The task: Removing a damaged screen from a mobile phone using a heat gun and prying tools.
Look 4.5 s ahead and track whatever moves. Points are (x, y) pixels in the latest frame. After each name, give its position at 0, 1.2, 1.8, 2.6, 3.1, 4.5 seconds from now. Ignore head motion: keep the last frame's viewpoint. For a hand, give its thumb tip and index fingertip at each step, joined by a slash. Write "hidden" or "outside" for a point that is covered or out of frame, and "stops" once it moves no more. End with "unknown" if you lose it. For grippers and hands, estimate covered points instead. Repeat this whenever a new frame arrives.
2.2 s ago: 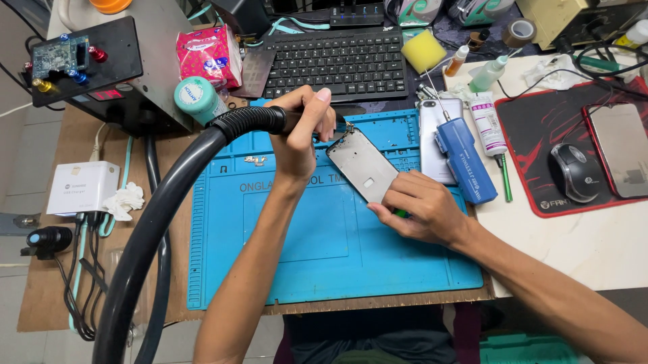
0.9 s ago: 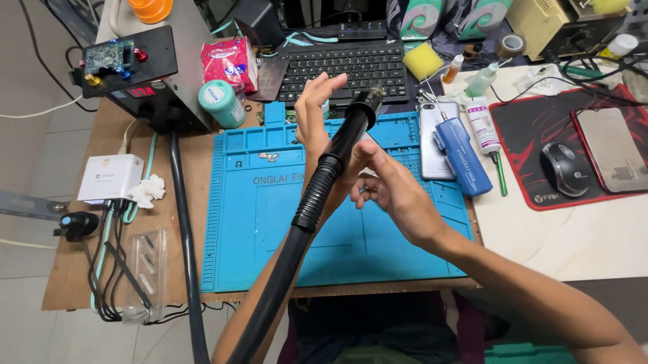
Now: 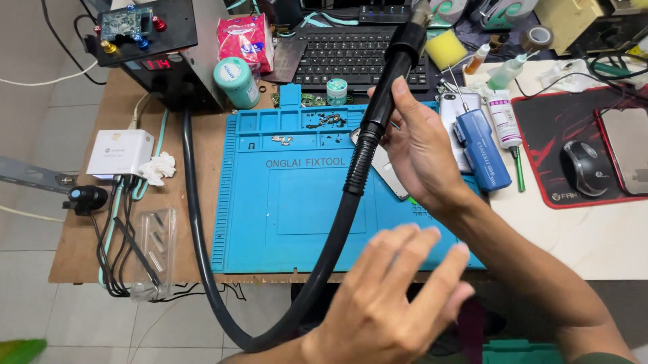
black hot air gun with hose: (391, 86) outside outside (88, 67) (93, 66) (112, 72)
phone frame with grey metal plate: (386, 167) (386, 167) (386, 167) (386, 167) (386, 167) (381, 150)
left hand: (466, 284)/(458, 246) outside outside (97, 100)/(116, 119) (98, 94)/(118, 110) (335, 128)/(336, 119)
right hand: (403, 83)/(369, 92) (206, 318)/(166, 308) (238, 309)/(240, 275) (277, 254)/(268, 244) (250, 261)/(255, 242) (377, 174)/(392, 126)

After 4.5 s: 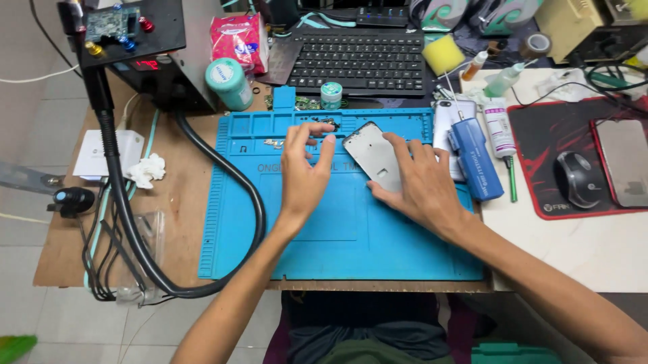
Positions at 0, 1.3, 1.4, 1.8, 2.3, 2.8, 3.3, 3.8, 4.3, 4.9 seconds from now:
phone frame with grey metal plate: (376, 159) (377, 118) (376, 118) (368, 113) (383, 104) (401, 94) (364, 91) (360, 96) (336, 66) (339, 69)
blue rotary glue remover with metal rod: (475, 159) (473, 146) (471, 146) (487, 143) (483, 115) (477, 126) (469, 133) (462, 138) (463, 137) (457, 143)
left hand: (329, 138)/(329, 128) (390, 117)/(388, 111) (389, 116)/(387, 111) (377, 130)/(377, 102) (382, 138)/(382, 112) (383, 112)/(380, 100) (338, 90)/(337, 90) (355, 90)/(349, 84) (341, 77)/(327, 69) (346, 76)/(332, 66)
right hand: (371, 183)/(387, 135) (452, 147)/(483, 112) (452, 144)/(482, 120) (471, 121)/(487, 114) (459, 112)/(476, 88) (453, 128)/(474, 97) (445, 139)/(463, 103) (440, 147)/(454, 109) (441, 147)/(456, 109) (436, 153)/(447, 121)

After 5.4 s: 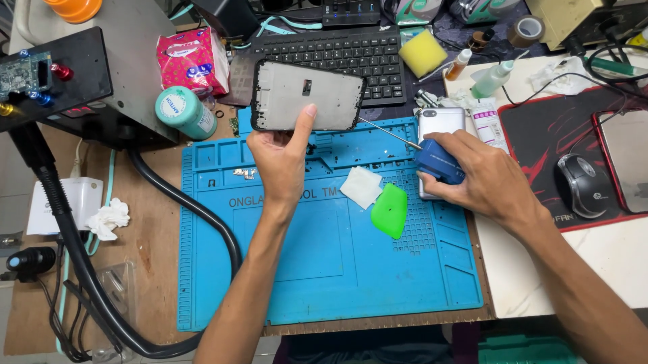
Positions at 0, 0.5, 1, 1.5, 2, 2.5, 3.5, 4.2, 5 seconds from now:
blue rotary glue remover with metal rod: (440, 162) (437, 163) (437, 166) (439, 165) (435, 168) (425, 177) (433, 170) stops
left hand: (312, 109)/(310, 99) (309, 106)/(310, 106) (308, 108)/(303, 97) (307, 108)/(298, 93) (301, 109)/(290, 89) (303, 107)/(284, 93) (314, 112)/(297, 91) (316, 111)/(299, 89) (311, 109)/(292, 87)
right hand: (422, 179)/(430, 140) (418, 183)/(425, 142) (418, 184)/(423, 143) (419, 183)/(426, 143) (416, 185)/(422, 145) (404, 194)/(411, 153) (412, 187)/(417, 145) stops

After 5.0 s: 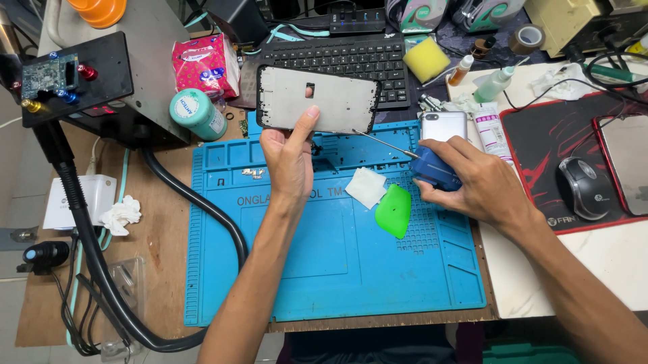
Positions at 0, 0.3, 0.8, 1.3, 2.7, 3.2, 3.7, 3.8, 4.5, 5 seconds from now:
phone frame with grey metal plate: (318, 101) (318, 101) (351, 129) (362, 167) (363, 183) stops
blue rotary glue remover with metal rod: (436, 169) (435, 171) (438, 166) (441, 165) (443, 169) (450, 165) (454, 170) stops
left hand: (319, 110)/(301, 89) (319, 110)/(301, 89) (344, 122)/(323, 98) (354, 141)/(344, 124) (362, 152)/(361, 149) (366, 161)/(364, 163) (365, 171)/(348, 173) (365, 173)/(348, 174) (368, 179)/(358, 182) (364, 172)/(356, 179)
right hand: (415, 186)/(422, 144) (413, 189)/(420, 147) (417, 184)/(426, 139) (419, 182)/(426, 139) (427, 186)/(428, 146) (436, 181)/(441, 143) (437, 185)/(450, 148) (435, 187)/(451, 149) (435, 189)/(442, 152) (435, 188)/(444, 153)

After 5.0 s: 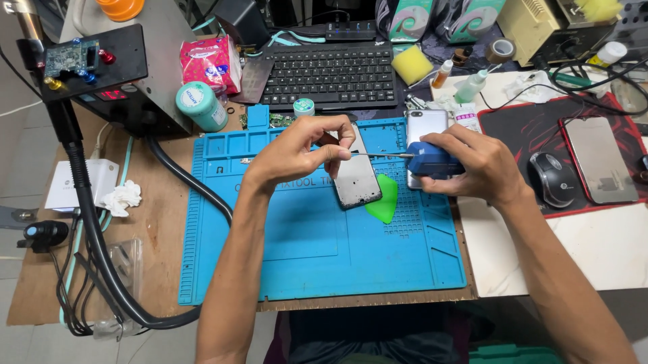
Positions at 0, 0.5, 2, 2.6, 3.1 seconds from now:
phone frame with grey metal plate: (353, 168) (353, 168) (364, 161) (309, 95) (302, 91)
blue rotary glue remover with metal rod: (434, 160) (443, 151) (444, 151) (446, 149) (440, 148)
left hand: (353, 148)/(346, 155) (315, 129)/(313, 133) (361, 158)/(347, 152) (326, 107)/(330, 99) (324, 107)/(327, 108)
right hand: (419, 176)/(426, 143) (427, 169)/(439, 133) (427, 167)/(439, 133) (429, 165)/(439, 127) (424, 167)/(432, 126)

